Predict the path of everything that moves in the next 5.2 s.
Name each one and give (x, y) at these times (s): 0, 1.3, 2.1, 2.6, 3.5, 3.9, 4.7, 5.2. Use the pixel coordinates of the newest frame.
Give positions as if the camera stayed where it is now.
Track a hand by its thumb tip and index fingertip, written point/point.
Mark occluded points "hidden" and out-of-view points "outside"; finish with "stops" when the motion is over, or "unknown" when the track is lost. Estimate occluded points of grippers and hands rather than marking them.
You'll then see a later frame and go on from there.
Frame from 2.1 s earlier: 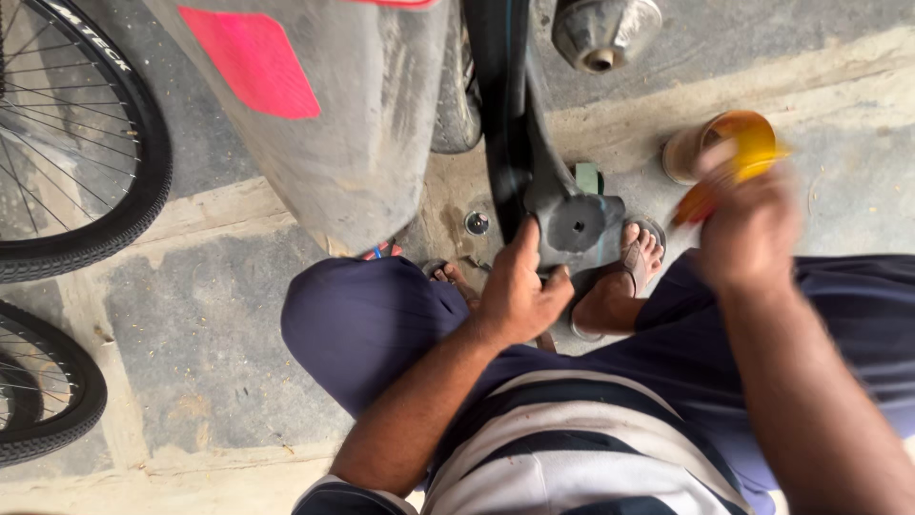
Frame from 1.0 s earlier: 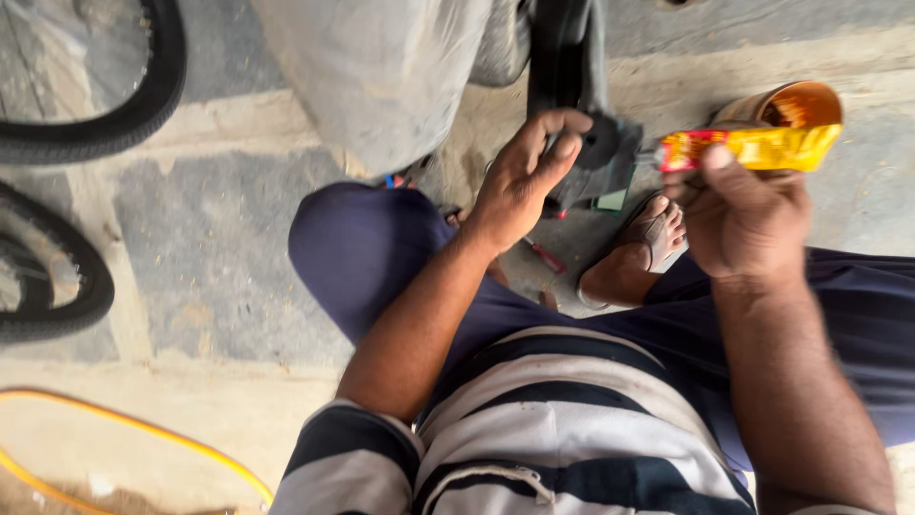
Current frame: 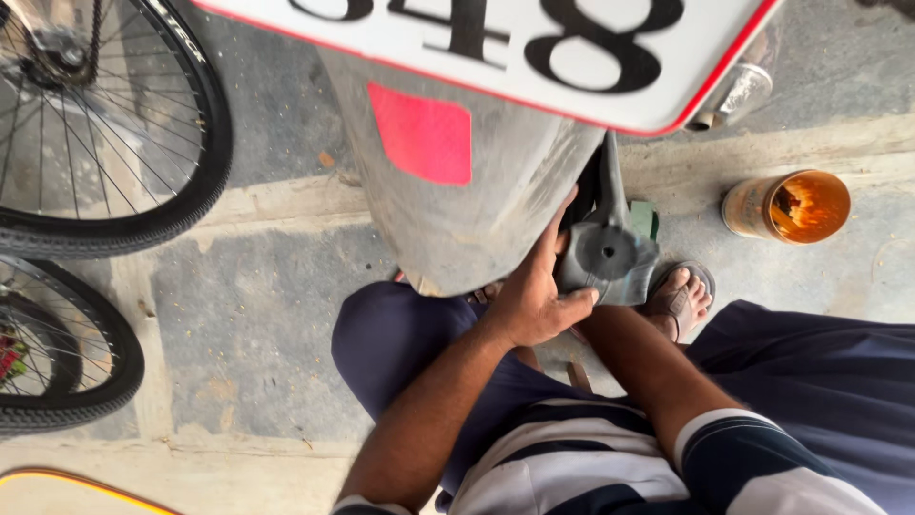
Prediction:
black rubber inner tube: (606, 229) (609, 225) (611, 220) (614, 214) (608, 216) (612, 211) (608, 212) (603, 214)
yellow and red glue tube: hidden hidden hidden hidden (561, 303) (696, 215) (685, 273) (686, 273)
left hand: (590, 294)/(566, 189) (624, 312)/(618, 204) (627, 311)/(612, 204) (619, 303)/(603, 197) (567, 240)/(557, 175) (582, 238)/(589, 209) (624, 264)/(613, 271) (629, 259)/(616, 271)
right hand: (559, 297)/(560, 282) (657, 281)/(692, 249) (646, 281)/(700, 244) (659, 263)/(709, 239) (570, 310)/(570, 302) (679, 247)/(691, 237) (664, 278)/(676, 262) (665, 278)/(677, 261)

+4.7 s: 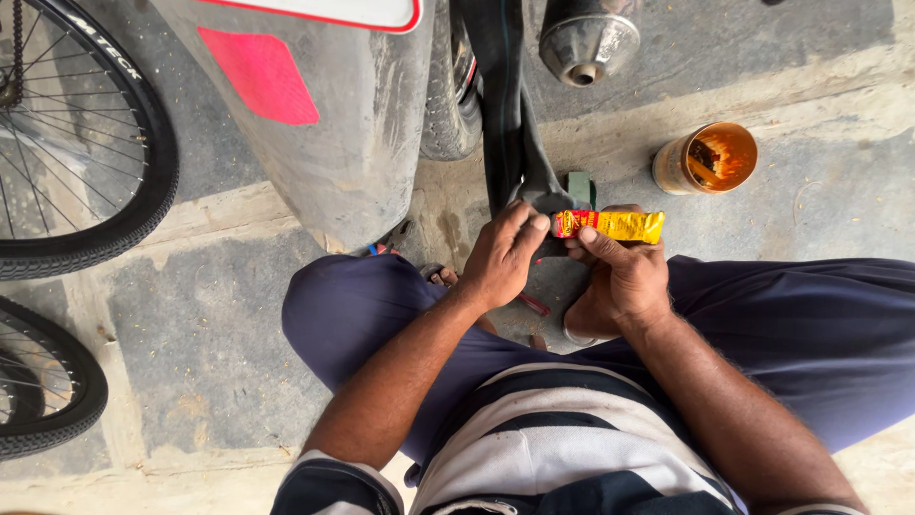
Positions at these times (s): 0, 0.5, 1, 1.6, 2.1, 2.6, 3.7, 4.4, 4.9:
yellow and red glue tube: (608, 225) (605, 225) (607, 225) (584, 236) (574, 209) (601, 190) (617, 193) (594, 239) (604, 230)
left hand: (544, 218)/(540, 229) (550, 214)/(547, 230) (549, 218)/(542, 221) (530, 210)/(529, 224) (533, 216)/(531, 231) (537, 217)/(536, 231) (524, 213)/(521, 223) (517, 211)/(521, 217) (536, 219)/(542, 217)
right hand: (587, 230)/(600, 216) (590, 231)/(602, 215) (593, 230)/(606, 214) (588, 234)/(599, 220) (581, 211)/(592, 194) (600, 191)/(619, 180) (620, 195)/(633, 186) (589, 238)/(607, 226) (595, 232)/(600, 221)

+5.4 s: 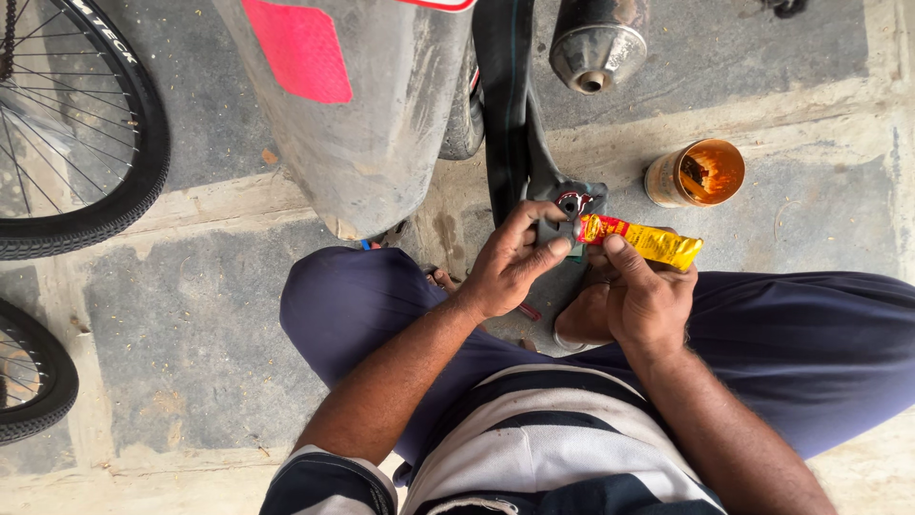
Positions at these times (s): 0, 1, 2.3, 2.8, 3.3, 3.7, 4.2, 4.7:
black rubber inner tube: (536, 172) (547, 181) (532, 201) stops
yellow and red glue tube: (639, 240) (741, 149) (680, 178) stops
left hand: (554, 244)/(553, 227) (564, 250)/(541, 208) (578, 298)/(565, 200) (558, 289)/(566, 203) (554, 294)/(565, 206) (561, 299)/(571, 209) (568, 298)/(568, 208) (571, 296)/(565, 202)
right hand: (614, 243)/(620, 235) (719, 171)/(703, 147) (563, 309)/(565, 247) (577, 310)/(580, 251) (566, 339)/(565, 267) (558, 317)/(567, 245) (549, 324)/(554, 248) (561, 313)/(569, 234)

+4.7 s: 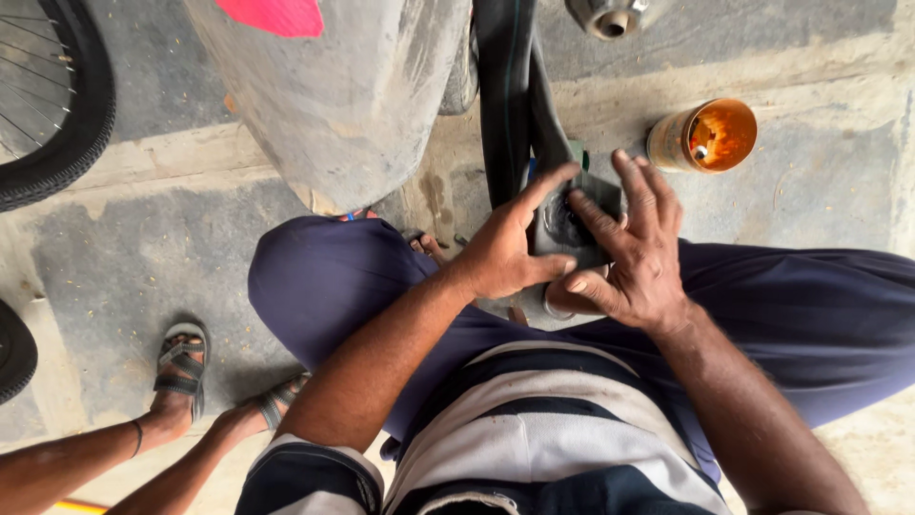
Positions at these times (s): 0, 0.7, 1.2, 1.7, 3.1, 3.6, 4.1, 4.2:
right hand: (568, 290)/(578, 202) (570, 299)/(578, 223) (559, 296)/(572, 218) (552, 303)/(581, 217) (580, 282)/(575, 204) (569, 302)/(587, 223) (567, 287)/(579, 212) (565, 286)/(579, 202)

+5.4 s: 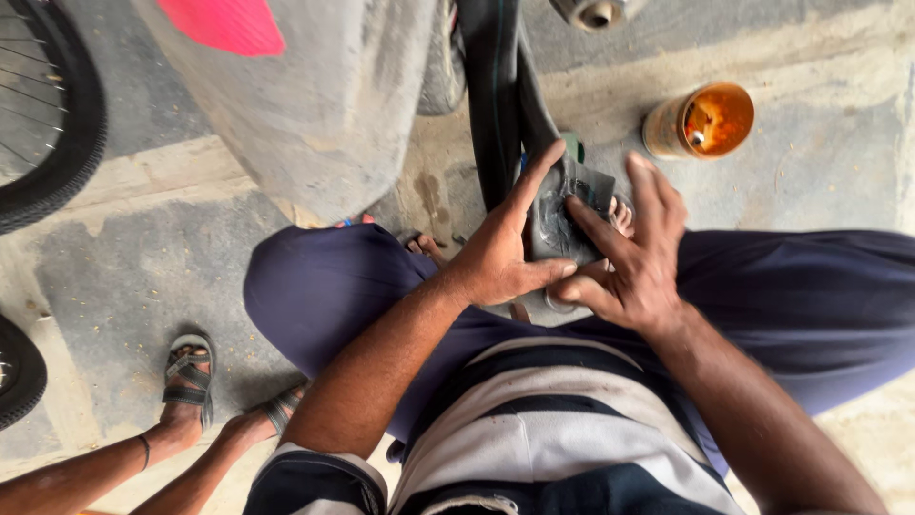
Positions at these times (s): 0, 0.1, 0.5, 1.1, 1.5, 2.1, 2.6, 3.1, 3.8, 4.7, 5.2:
left hand: (571, 271)/(557, 143) (569, 271)/(554, 143) (569, 266)/(558, 144) (572, 272)/(577, 160) (569, 272)/(577, 159) (566, 275)/(564, 148) (569, 271)/(565, 147) (579, 270)/(571, 155) (569, 268)/(567, 150) (565, 262)/(565, 153) (564, 267)/(568, 159)
right hand: (557, 294)/(577, 210) (555, 303)/(568, 222) (539, 310)/(573, 214) (571, 295)/(570, 221) (568, 301)/(567, 225) (567, 310)/(570, 211) (555, 306)/(571, 218) (581, 273)/(571, 217) (558, 304)/(581, 199) (549, 313)/(576, 220) (538, 313)/(568, 218)

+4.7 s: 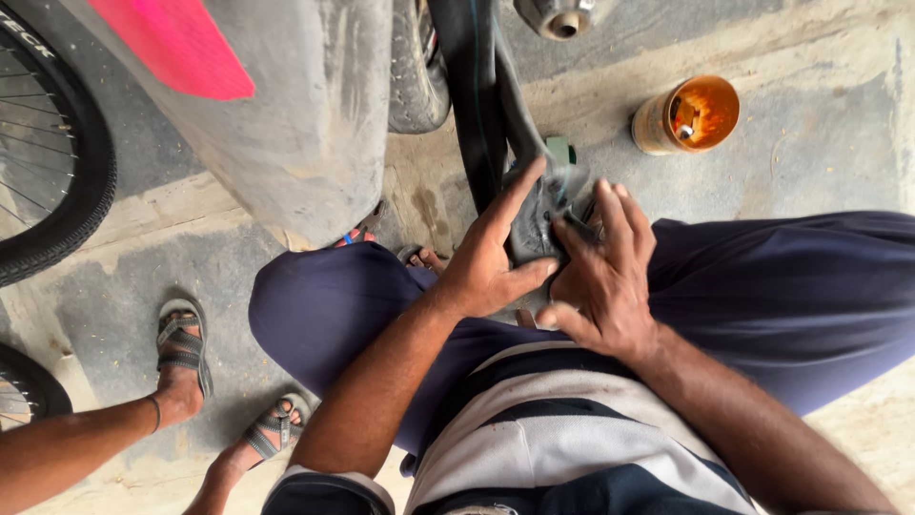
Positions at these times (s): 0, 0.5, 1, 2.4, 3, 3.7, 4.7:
left hand: (553, 263)/(542, 157) (554, 267)/(546, 162) (562, 267)/(559, 175) (558, 267)/(547, 164) stops
right hand: (540, 314)/(562, 220) (531, 314)/(553, 219) (549, 283)/(557, 213) (551, 314)/(550, 227) (525, 317)/(557, 220) stops

